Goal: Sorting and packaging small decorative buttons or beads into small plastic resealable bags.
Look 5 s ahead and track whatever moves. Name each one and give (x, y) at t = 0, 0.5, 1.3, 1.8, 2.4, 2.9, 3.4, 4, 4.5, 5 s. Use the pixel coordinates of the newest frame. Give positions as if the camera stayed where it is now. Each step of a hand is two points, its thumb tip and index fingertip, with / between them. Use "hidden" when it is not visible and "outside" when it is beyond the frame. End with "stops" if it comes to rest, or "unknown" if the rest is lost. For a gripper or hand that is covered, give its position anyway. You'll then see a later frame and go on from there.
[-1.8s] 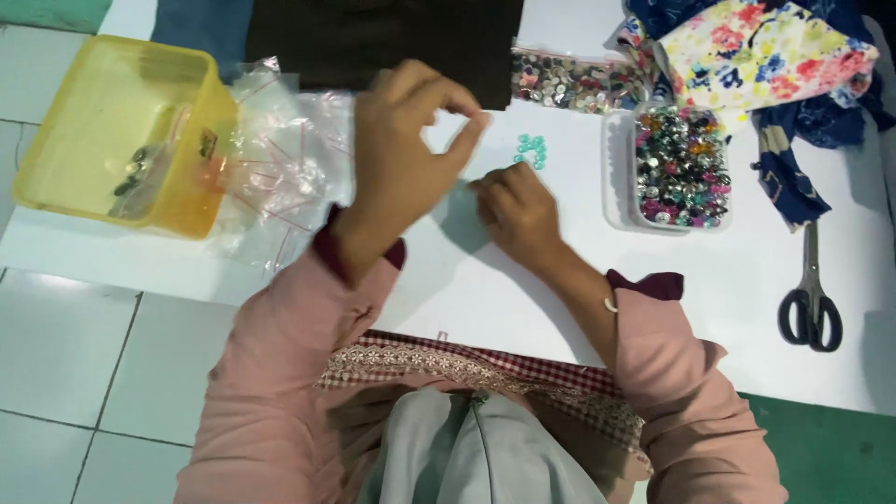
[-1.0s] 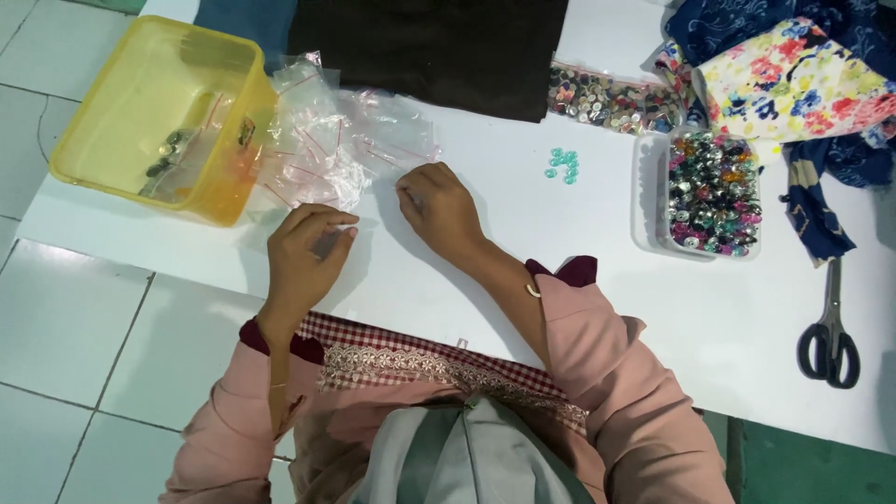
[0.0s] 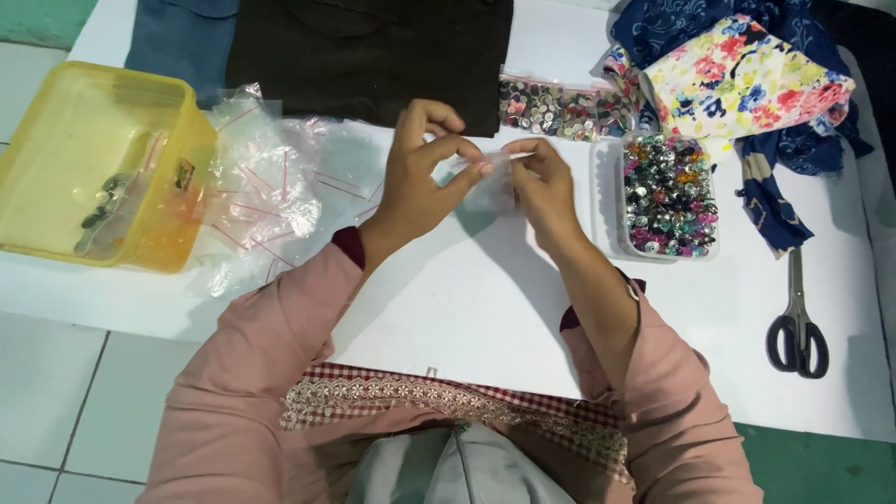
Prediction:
turquoise buttons: hidden hidden hidden hidden (527, 186) (514, 187) (498, 150) hidden hidden hidden
left hand: (488, 168)/(477, 167) (476, 169)/(471, 159) (497, 199)/(502, 146) (497, 192)/(507, 155) (501, 185)/(489, 136) (507, 195)/(485, 133) (511, 198)/(483, 129) (500, 189)/(471, 123) stops
right hand: (510, 164)/(510, 152) (484, 172)/(482, 165) (495, 177)/(493, 170) (512, 179)/(491, 179) (531, 192)/(523, 182) (520, 197)/(512, 187) (500, 160)/(504, 141) (528, 161)/(532, 142) (532, 184)/(536, 174) (527, 183)/(533, 173)

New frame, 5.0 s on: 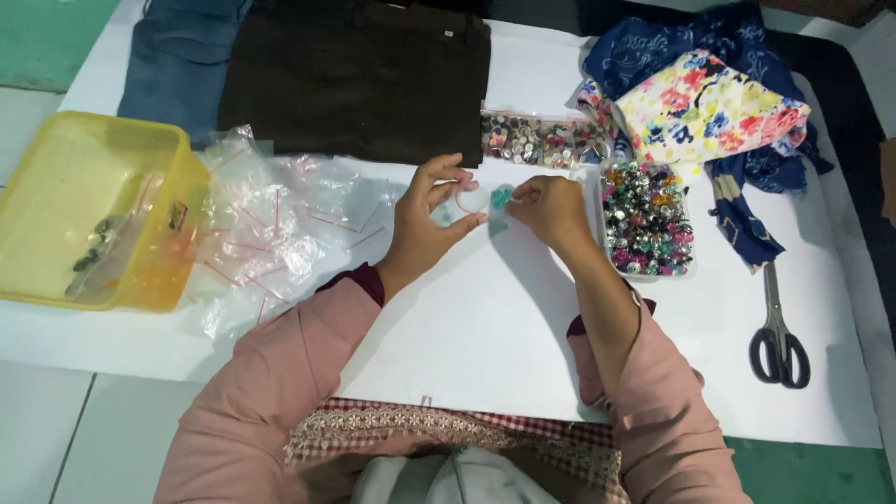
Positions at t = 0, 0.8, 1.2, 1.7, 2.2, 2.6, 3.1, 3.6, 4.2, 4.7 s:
turquoise buttons: (512, 197) (467, 184) hidden hidden hidden hidden hidden hidden hidden hidden
turquoise buttons: (497, 202) (497, 202) (497, 202) (503, 197) (477, 183) hidden hidden hidden hidden hidden
turquoise buttons: (500, 193) (500, 193) (500, 193) (500, 193) (500, 193) (500, 193) (496, 195) (484, 180) hidden hidden
left hand: (485, 213)/(456, 153) (488, 218)/(461, 156) (483, 213)/(456, 155) (484, 212)/(457, 156) (493, 216)/(466, 155) (489, 213)/(462, 155) (489, 214)/(460, 155) (494, 220)/(462, 154) (484, 215)/(457, 149) (461, 187)/(459, 178)
right hand: (511, 204)/(517, 194) (474, 195)/(474, 177) (509, 202)/(500, 182) (512, 202)/(507, 193) (481, 187)/(482, 168) (506, 178)/(501, 159) (501, 203)/(494, 192) (485, 181)/(489, 166) (479, 193)/(476, 195) (456, 198)/(460, 187)

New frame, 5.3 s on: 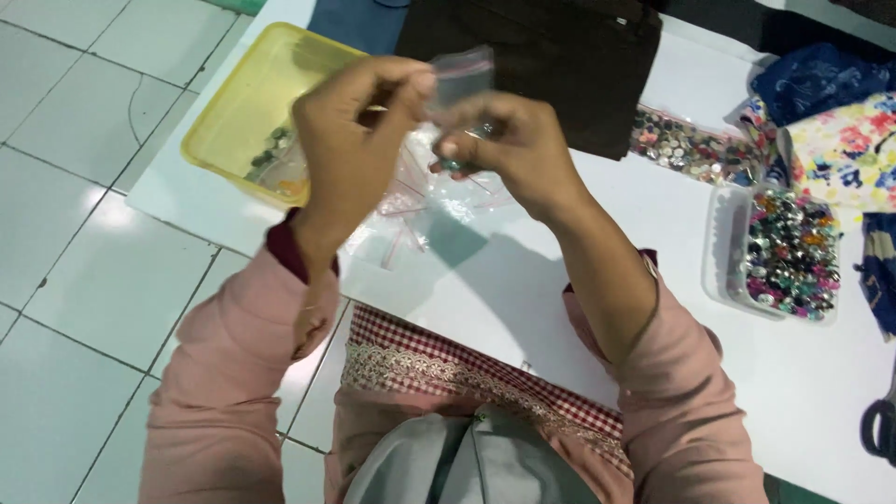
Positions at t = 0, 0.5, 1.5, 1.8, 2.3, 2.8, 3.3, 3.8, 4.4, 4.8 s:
small clear zip bag: (461, 105) (294, 69) (318, 115) hidden hidden hidden hidden hidden hidden hidden
left hand: (422, 79)/(427, 76) (260, 65)/(239, 42) (294, 80)/(318, 57) (387, 34)/(425, 13) (858, 167)/(878, 165) (756, 217)/(775, 202) (762, 220)/(773, 212) (766, 223)/(778, 215) (786, 223)/(803, 218) (788, 237)/(800, 234)
right hand: (440, 145)/(442, 126) (326, 72)/(316, 60) (366, 73)/(372, 78) (513, 161)/(511, 158) (805, 217)/(799, 217) (828, 238)/(827, 223) (795, 254)/(806, 237) (785, 253)/(792, 243) (811, 241)/(822, 235) (829, 246)/(836, 238)

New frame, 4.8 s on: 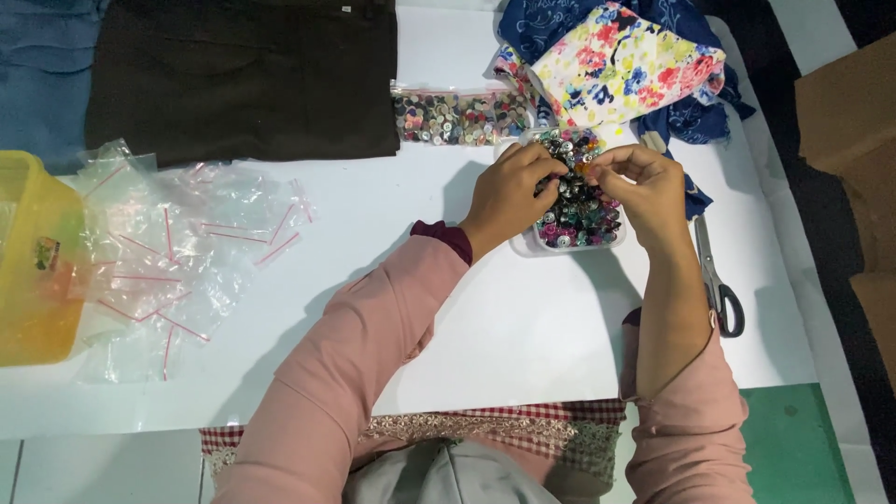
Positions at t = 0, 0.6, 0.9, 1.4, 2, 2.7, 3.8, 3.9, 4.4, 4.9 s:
pink button: (589, 174) (591, 160) (531, 166) (435, 176) (441, 184) stops
left hand: (555, 179)/(563, 172) (517, 162)/(529, 154) (432, 186)/(441, 181) (413, 187)/(420, 182) (431, 183)/(440, 171) (524, 169)/(540, 163) (529, 176)/(543, 161) (534, 178)/(547, 165) (531, 185)/(542, 169) (538, 182)/(555, 161)
right hand: (594, 173)/(596, 163) (601, 164)/(597, 150) (546, 165)/(537, 169) (442, 177)/(440, 180) (465, 188)/(455, 184) (606, 196)/(605, 178) (603, 194)/(605, 180) stops

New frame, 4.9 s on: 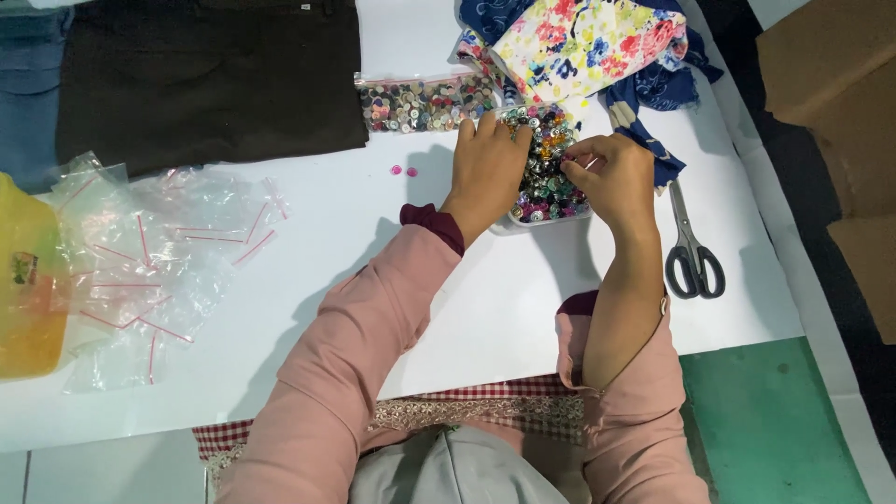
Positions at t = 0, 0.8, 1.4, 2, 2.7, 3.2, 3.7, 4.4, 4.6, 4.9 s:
pink button: hidden (414, 177) (391, 181) stops
pink button: (564, 160) (429, 186) (414, 177) stops
left hand: (507, 162)/(520, 139) (415, 175)/(425, 147) (391, 185)/(388, 164) (437, 193)/(446, 165) (526, 208)/(527, 206) (522, 209)/(522, 208) (524, 203)/(524, 198) (391, 189)/(392, 186) stops
right hand: (567, 166)/(569, 152) (439, 187)/(433, 180) (418, 183)/(413, 170) (476, 163)/(469, 144) (554, 211)/(553, 202) (549, 213)/(550, 202) (552, 209)/(551, 198) (435, 193)/(434, 189) (430, 192)/(427, 185) (430, 193)/(423, 178)

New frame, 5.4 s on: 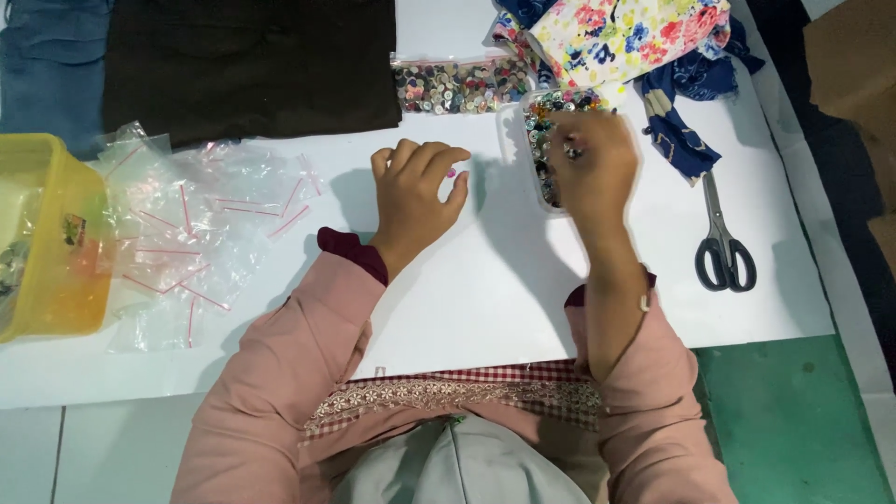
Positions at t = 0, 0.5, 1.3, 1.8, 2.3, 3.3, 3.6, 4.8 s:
pink button: hidden hidden hidden (599, 156) (523, 141) (431, 186) (430, 187) (414, 195)
pink button: hidden hidden (604, 164) (610, 154) (554, 143) (458, 183) (458, 184) (438, 190)
left hand: (460, 172)/(465, 159) (580, 167)/(585, 153) (593, 166)/(596, 162) (601, 157)/(597, 150) (517, 145)/(517, 137) (425, 189)/(429, 189) (424, 194)/(429, 189) (204, 338)/(191, 329)
right hand: (558, 138)/(551, 125) (627, 164)/(628, 157) (609, 169)/(610, 157) (610, 157)/(618, 152) (553, 142)/(564, 138) (464, 183)/(464, 184) (465, 180)/(463, 185) (225, 311)/(224, 289)

